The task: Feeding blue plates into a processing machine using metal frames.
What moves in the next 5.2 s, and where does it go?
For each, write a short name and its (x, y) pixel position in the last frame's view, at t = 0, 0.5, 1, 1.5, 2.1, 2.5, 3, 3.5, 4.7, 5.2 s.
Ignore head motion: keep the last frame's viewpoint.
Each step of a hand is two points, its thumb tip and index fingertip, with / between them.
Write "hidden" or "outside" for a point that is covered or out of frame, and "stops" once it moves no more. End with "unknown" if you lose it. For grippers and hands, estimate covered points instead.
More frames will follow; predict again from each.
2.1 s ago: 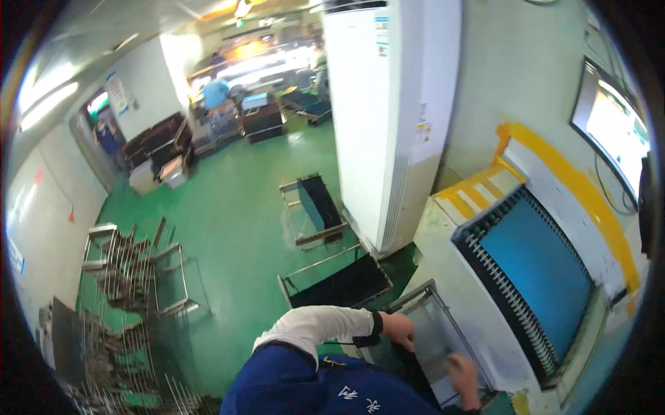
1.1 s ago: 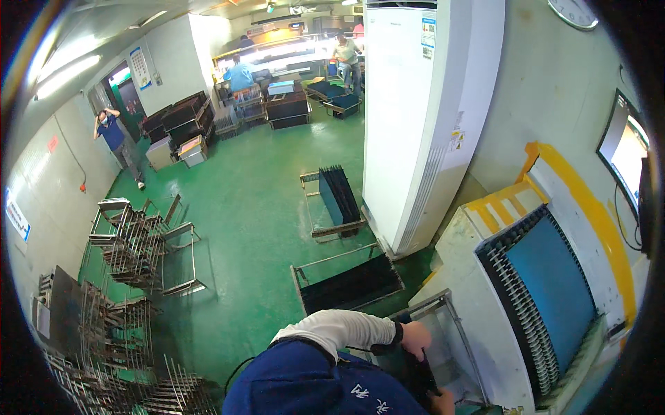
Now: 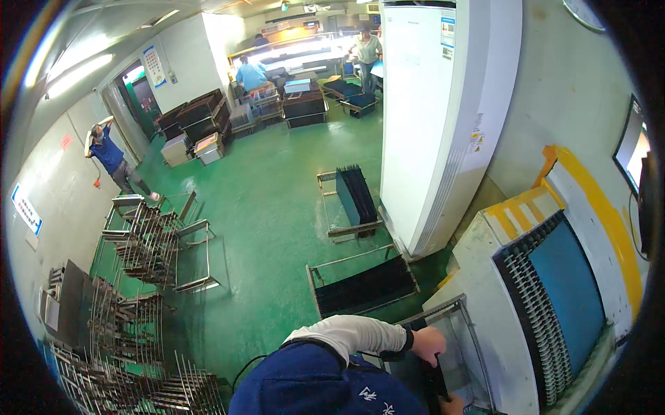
blue plate: hidden hidden hidden hidden hidden hidden hidden hidden (469, 400) (587, 345)
left hand: (431, 365)/(433, 353) (431, 366)/(434, 353) (432, 365)/(434, 353) (432, 364)/(434, 353) (433, 364)/(436, 351) (433, 363)/(434, 352) (433, 364)/(435, 352) (430, 363)/(432, 353) (451, 356)/(454, 347) (563, 300)/(576, 302)
right hand: (436, 398)/(448, 394) (437, 398)/(445, 396) (438, 396)/(447, 393) (437, 397)/(445, 394) (439, 398)/(443, 397) (441, 397)/(446, 405) (440, 399)/(447, 396) (436, 398)/(445, 397) (463, 407)/(470, 407) (578, 386)/(584, 380)

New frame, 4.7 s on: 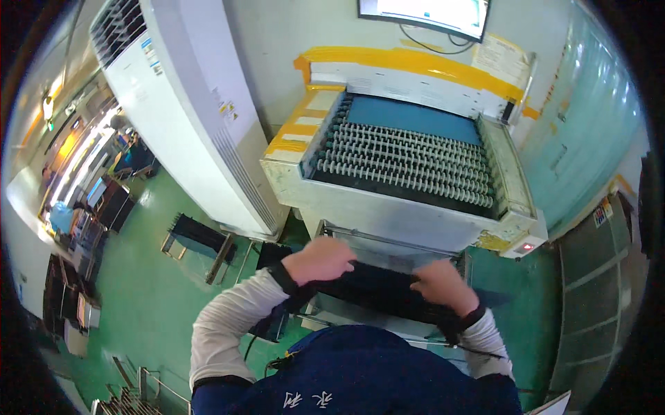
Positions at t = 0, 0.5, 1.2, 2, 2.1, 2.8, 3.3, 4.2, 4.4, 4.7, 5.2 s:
blue plate: (382, 287) (417, 149) (432, 158) (439, 138) (438, 138) (399, 148) (356, 146) stops
stack of dark blue plates: (379, 306) (379, 306) (379, 306) (379, 306) (379, 306) (379, 306) (367, 300) (360, 299) stops
left hand: (349, 270)/(344, 263) (349, 149)/(367, 137) (346, 220)/(363, 203) (331, 256)/(331, 241) (327, 261)/(326, 246) (320, 274)/(312, 268) (321, 272)/(300, 257) (323, 278)/(307, 266) stops
right hand: (414, 287)/(421, 281) (476, 178)/(475, 169) (412, 230)/(403, 210) (419, 214)/(412, 194) (420, 213)/(412, 194) (405, 228)/(407, 203) (390, 303)/(391, 298) (394, 301)/(397, 298) stops

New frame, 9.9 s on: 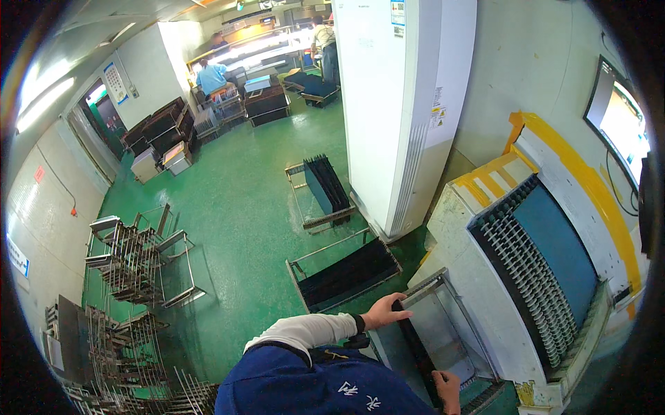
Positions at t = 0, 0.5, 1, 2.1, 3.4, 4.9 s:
stack of dark blue plates: (419, 351) (418, 351) (419, 350) (418, 350) (417, 350) (422, 374)
left hand: (410, 314)/(405, 296) (410, 315)/(405, 297) (409, 315)/(404, 297) (409, 315)/(405, 297) (407, 315)/(403, 297) (415, 344)/(411, 335)
right hand: (435, 374)/(437, 375) (435, 374)/(436, 376) (435, 374)/(437, 375) (435, 373)/(436, 376) (434, 373)/(435, 375) (421, 365)/(422, 370)

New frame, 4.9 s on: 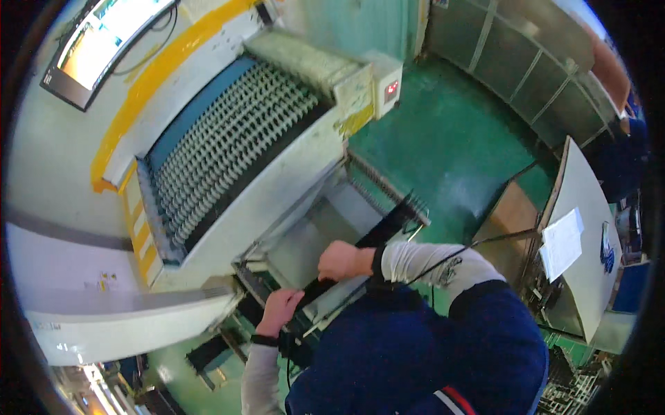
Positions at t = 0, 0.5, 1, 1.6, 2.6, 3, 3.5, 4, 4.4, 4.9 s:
blue plate: (353, 254) (340, 262) (339, 224) (126, 186) (211, 142) (215, 144) (216, 160) stops
stack of dark blue plates: (364, 249) (364, 249) (364, 249) (364, 249) (364, 249) (364, 249) (364, 249) (364, 249) (284, 286) (275, 306)
left hand: (302, 295)/(296, 298) (290, 299)/(284, 302) (250, 300)/(238, 302) (110, 233)/(108, 218) (228, 212)/(213, 200) (235, 225)/(221, 210) (308, 301)/(297, 289) (314, 300)/(305, 291) (287, 327)/(284, 330) (336, 323)/(332, 330)
right hand: (325, 281)/(332, 273) (320, 281)/(327, 269) (299, 261)/(299, 248) (159, 152)/(160, 145) (241, 194)/(227, 170) (238, 189)/(229, 169) (348, 173)/(346, 171) (411, 183)/(413, 177) (343, 263)/(345, 250) (337, 270)/(344, 262)

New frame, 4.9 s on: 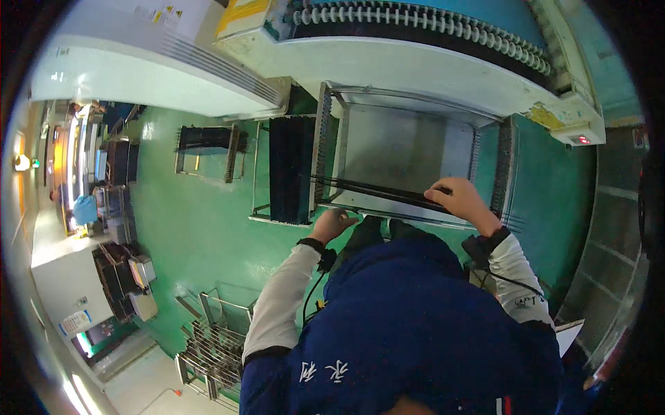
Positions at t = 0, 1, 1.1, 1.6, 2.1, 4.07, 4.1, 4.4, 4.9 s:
blue plate: hidden hidden hidden hidden hidden (385, 156) (385, 157) (393, 136) (502, 6)
stack of dark blue plates: (400, 196) (391, 192) (391, 192) (388, 183) (392, 166) (382, 180) (383, 181) (403, 188) (409, 192)
left hand: (355, 220)/(343, 220) (357, 208)/(360, 214) (358, 211)/(362, 215) (359, 207)/(356, 214) (364, 208)/(361, 218) (323, 180)/(311, 158) stops
right hand: (427, 196)/(434, 194) (428, 196)/(437, 190) (428, 195)/(438, 191) (429, 190)/(436, 185) (434, 151)/(438, 141) (422, 163)/(426, 154) (422, 164)/(427, 155) (463, 143)/(469, 126) (596, 98)/(595, 91)

